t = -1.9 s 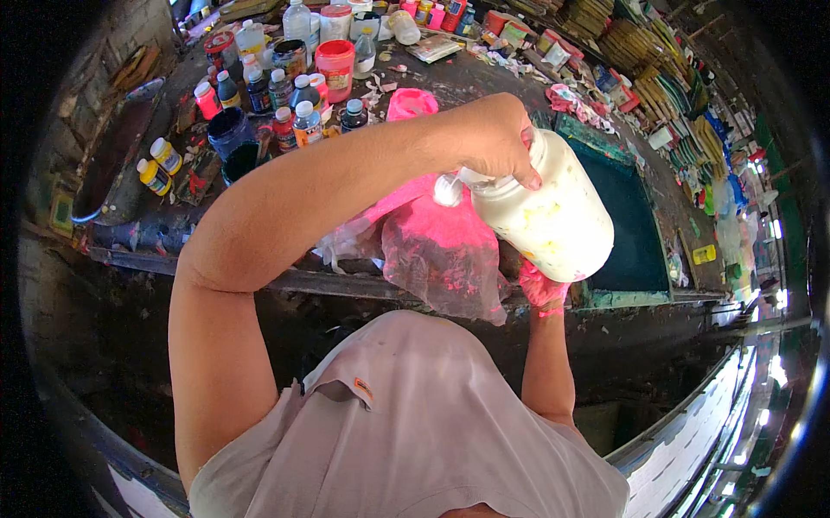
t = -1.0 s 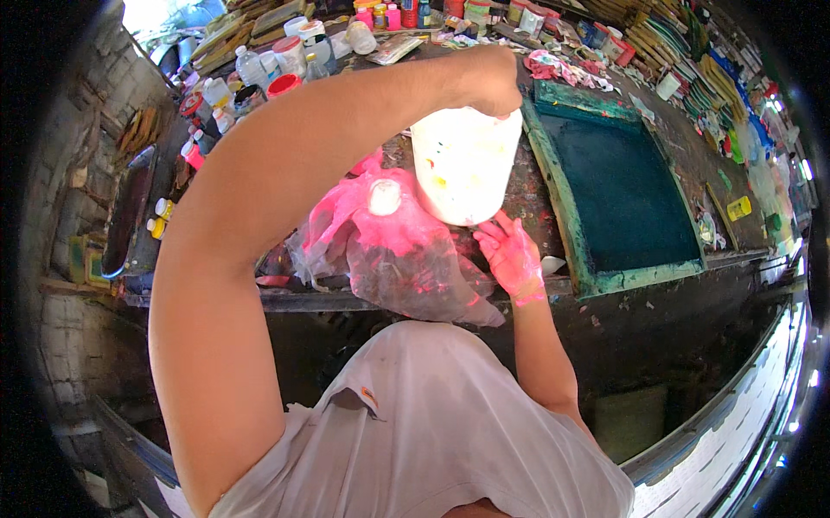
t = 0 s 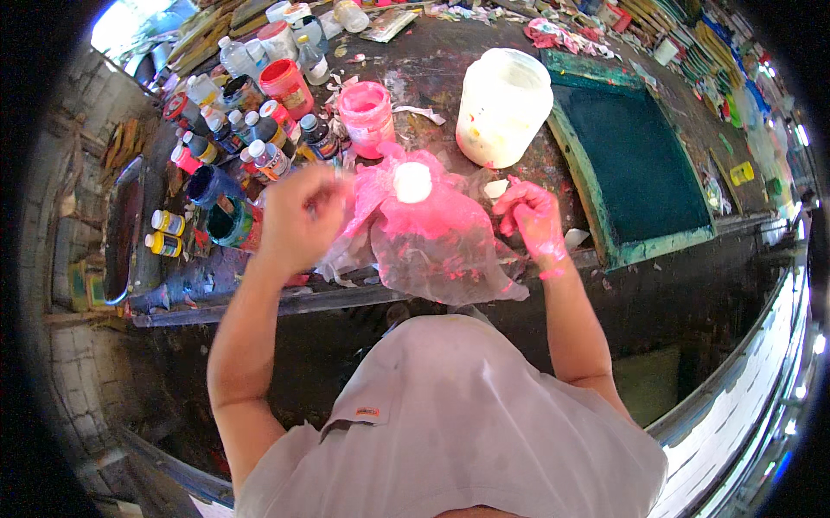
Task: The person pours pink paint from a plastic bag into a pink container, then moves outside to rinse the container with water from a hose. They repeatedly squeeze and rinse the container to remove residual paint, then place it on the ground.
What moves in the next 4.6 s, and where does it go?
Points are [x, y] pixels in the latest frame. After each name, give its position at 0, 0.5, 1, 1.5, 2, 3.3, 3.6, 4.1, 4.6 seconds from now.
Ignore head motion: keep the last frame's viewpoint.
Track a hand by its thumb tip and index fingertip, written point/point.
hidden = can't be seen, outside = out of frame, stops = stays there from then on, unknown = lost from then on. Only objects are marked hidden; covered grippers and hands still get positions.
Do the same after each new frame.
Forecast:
pink-stained translucent mesh bag: [421, 227] [414, 218] [450, 210] [425, 199] [385, 160] [395, 90] [390, 82] [429, 36] [439, 50]
left hand: [337, 196]/[346, 183] [403, 278]/[402, 267] [393, 171]/[388, 170] [415, 300]/[424, 271] [410, 227]/[396, 194] [381, 76]/[388, 59] [378, 65]/[383, 42] [401, 20]/outside [390, 28]/[416, 2]
right hand: [516, 212]/[501, 202] [538, 213]/[535, 197] [426, 294]/[424, 270] [463, 161]/[462, 147] [364, 135]/[358, 119] [419, 90]/[404, 65] [437, 148]/[429, 120] [372, 132]/[374, 64] [366, 150]/[352, 97]

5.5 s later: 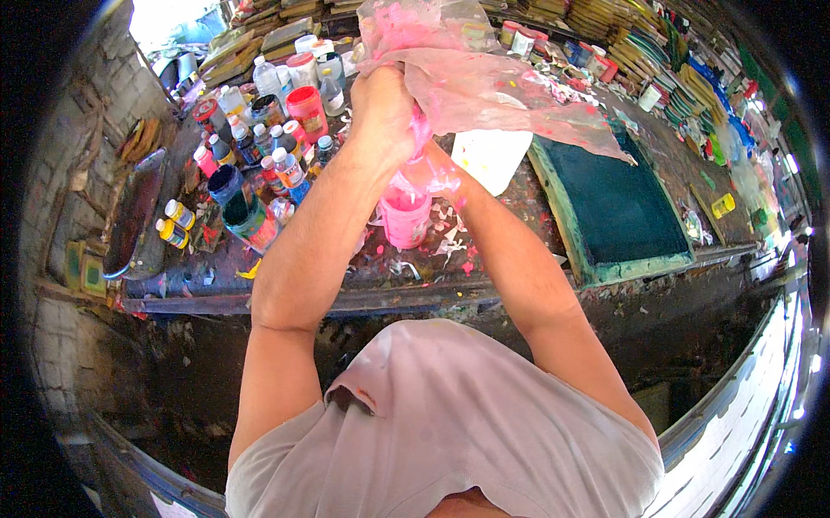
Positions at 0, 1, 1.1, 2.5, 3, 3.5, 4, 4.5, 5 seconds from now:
pink-stained translucent mesh bag: [447, 84] [434, 80] [435, 79] [380, 60] [388, 69] [379, 67] [391, 69] [369, 112] [333, 112]
left hand: [402, 58]/[422, 40] [395, 58]/[410, 37] [397, 58]/[413, 37] [305, 32]/[330, 9] [295, 40]/[347, 13] [313, 34]/[357, 16] [347, 61]/[358, 44] [303, 96]/[333, 62] [284, 105]/[320, 70]
right hand: [371, 165]/[363, 130] [373, 162]/[369, 139] [376, 162]/[372, 142] [392, 201]/[386, 188] [410, 219]/[396, 203] [424, 197]/[430, 175] [364, 150]/[357, 122] [383, 167]/[372, 156] [389, 177]/[380, 173]

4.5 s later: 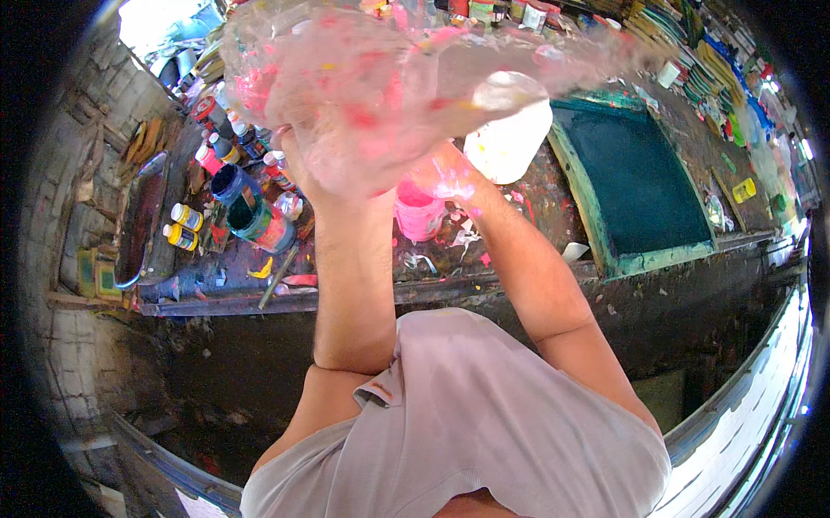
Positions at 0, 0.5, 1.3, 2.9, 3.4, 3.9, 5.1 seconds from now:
pink-stained translucent mesh bag: [370, 104] [329, 107] [273, 126] hidden [136, 373] [157, 421] [136, 433]
pink plastic paint container: [379, 151] [379, 151] [379, 151] [379, 151] [379, 151] [384, 134] [91, 160]
left hand: [287, 99]/[319, 55] [267, 111]/[306, 65] [245, 125]/[270, 92] unknown
right hand: [391, 159]/[379, 148] [398, 169]/[389, 165] [399, 162]/[389, 159] [469, 198]/[458, 193] [436, 87]/[429, 76] [418, 113]/[401, 102] [131, 105]/[115, 103]

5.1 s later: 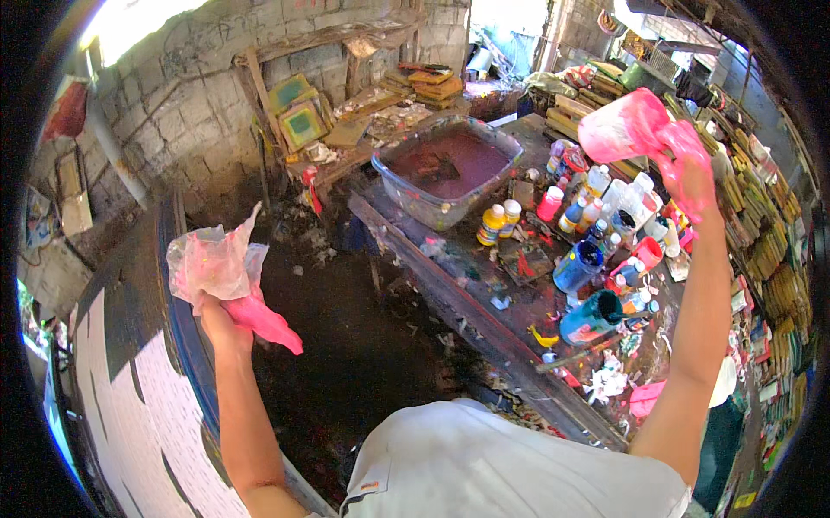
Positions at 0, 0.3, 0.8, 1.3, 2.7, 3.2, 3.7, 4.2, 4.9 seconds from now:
pink-stained translucent mesh bag: [227, 278] [217, 237] [209, 187] [233, 150] [376, 74] [419, 68] [464, 57] [470, 56] [459, 55]
pink plastic paint container: [622, 127] [546, 88] [454, 55] [414, 64] [438, 82] [469, 85] [502, 81] [502, 65] [506, 63]
left hand: [208, 275]/[218, 261] [215, 237]/[216, 228] [211, 186]/[210, 183] [233, 147]/[235, 146] [373, 76]/[374, 75] [416, 69]/[418, 71] [462, 58]/[464, 60] [469, 56]/[469, 58] [462, 54]/[458, 58]
right hand: [660, 153]/[663, 135] [586, 104]/[586, 86] [481, 58]/[483, 46] [437, 63]/[434, 54] [444, 87]/[442, 82] [469, 87]/[471, 87] [503, 83]/[503, 81] [506, 67]/[501, 64] [513, 67]/[506, 61]

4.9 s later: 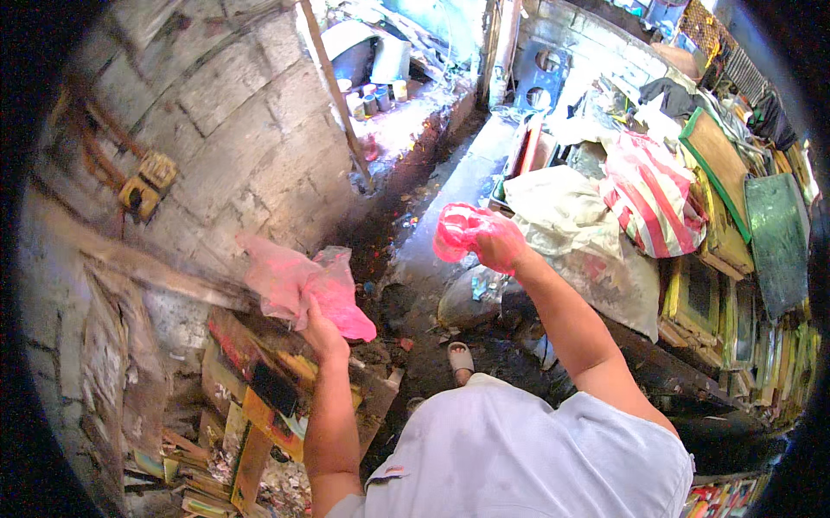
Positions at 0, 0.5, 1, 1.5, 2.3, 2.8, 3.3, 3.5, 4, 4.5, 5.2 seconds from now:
pink-stained translucent mesh bag: [306, 287] [320, 193] [376, 113] [380, 76] [425, 45] [426, 44] [422, 45] [420, 55] [425, 75] stops
pink plastic paint container: [456, 232] [505, 150] [504, 109] [509, 89] [498, 42] [458, 38] [443, 35] [441, 50] [435, 74] stops
left hand: [309, 294]/[308, 288] [318, 194]/[315, 191] [372, 110]/[374, 111] [376, 77]/[377, 77] [421, 48]/[421, 48] [426, 48]/[428, 48] [429, 47]/[428, 49] [428, 57]/[426, 58] [435, 76]/[428, 78] [439, 76]/[435, 80] [438, 78]/[426, 81]
right hand: [481, 245]/[455, 233] [524, 165]/[515, 157] [516, 121]/[511, 113] [518, 96]/[517, 91] [507, 48]/[504, 45] [467, 40]/[462, 40] [437, 33]/[428, 33] [441, 40]/[432, 39] [455, 62]/[448, 61] [451, 51]/[445, 49] [452, 8]/[447, 5]

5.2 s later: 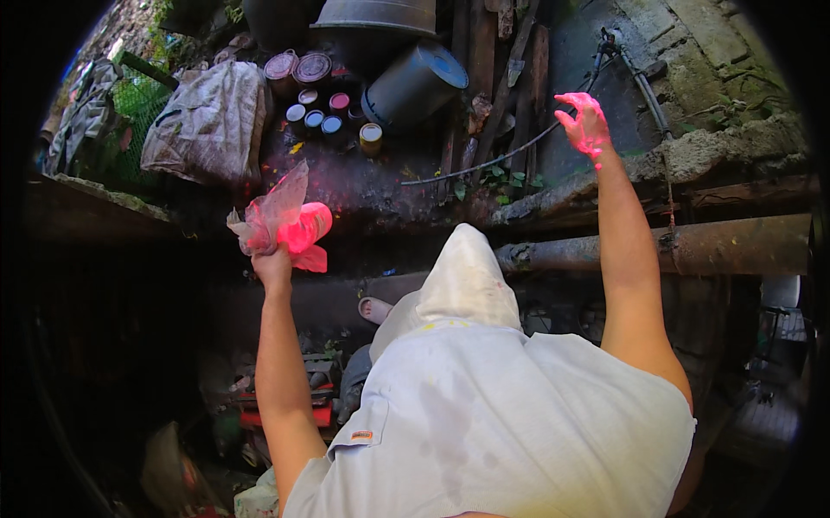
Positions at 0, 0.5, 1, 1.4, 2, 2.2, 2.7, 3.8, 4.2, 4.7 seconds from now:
pink-stained translucent mesh bag: [270, 220] [284, 214] [313, 183] [326, 156] [310, 170] [299, 182] [286, 206] [328, 232] [336, 225] [342, 206]
pink plastic paint container: [306, 227] [318, 218] [343, 188] [355, 160] [341, 172] [329, 184] [316, 210] [358, 236] [361, 231] [363, 215]
left hand: [283, 239]/[264, 226] [296, 230]/[285, 223] [324, 196]/[312, 196] [339, 169]/[325, 175] [327, 179]/[314, 185] [315, 195]/[303, 200] [299, 219]/[287, 225] [340, 245]/[330, 250] [347, 240]/[335, 241] [350, 219]/[337, 216]
right hand: [558, 112]/[558, 96] [585, 40]/[586, 29] [600, 48]/[600, 42] [606, 43]/[603, 40] [603, 45]/[601, 38] [584, 50]/[583, 44] [554, 95]/[554, 83] [457, 129]/[451, 119] [422, 169]/[416, 162] [416, 176]/[410, 168]

